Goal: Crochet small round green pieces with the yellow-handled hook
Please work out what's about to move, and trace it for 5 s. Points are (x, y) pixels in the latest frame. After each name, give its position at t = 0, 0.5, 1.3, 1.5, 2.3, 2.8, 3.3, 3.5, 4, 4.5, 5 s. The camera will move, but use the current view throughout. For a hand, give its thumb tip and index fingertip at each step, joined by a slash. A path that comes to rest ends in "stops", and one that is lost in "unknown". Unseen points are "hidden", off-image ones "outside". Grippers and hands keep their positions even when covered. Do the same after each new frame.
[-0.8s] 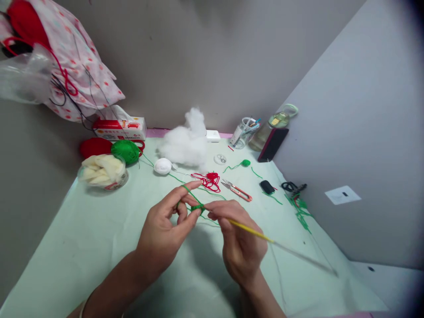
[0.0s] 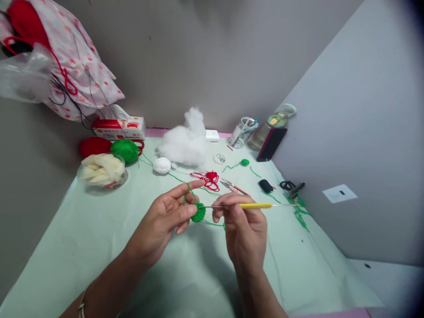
yellow-handled crochet hook: (252, 206) (255, 222) (247, 197) (251, 200) (246, 195) (251, 235) (242, 252) (226, 266) (252, 231) (254, 242) (226, 275)
right hand: (231, 204)/(221, 205) (223, 210)/(216, 205) (233, 196)/(223, 202) (231, 201)/(220, 205) (235, 193)/(224, 200) (227, 216)/(214, 214) (215, 222)/(204, 217) (210, 225)/(201, 218) (221, 216)/(213, 212) (225, 225)/(213, 217) (208, 232)/(195, 226)

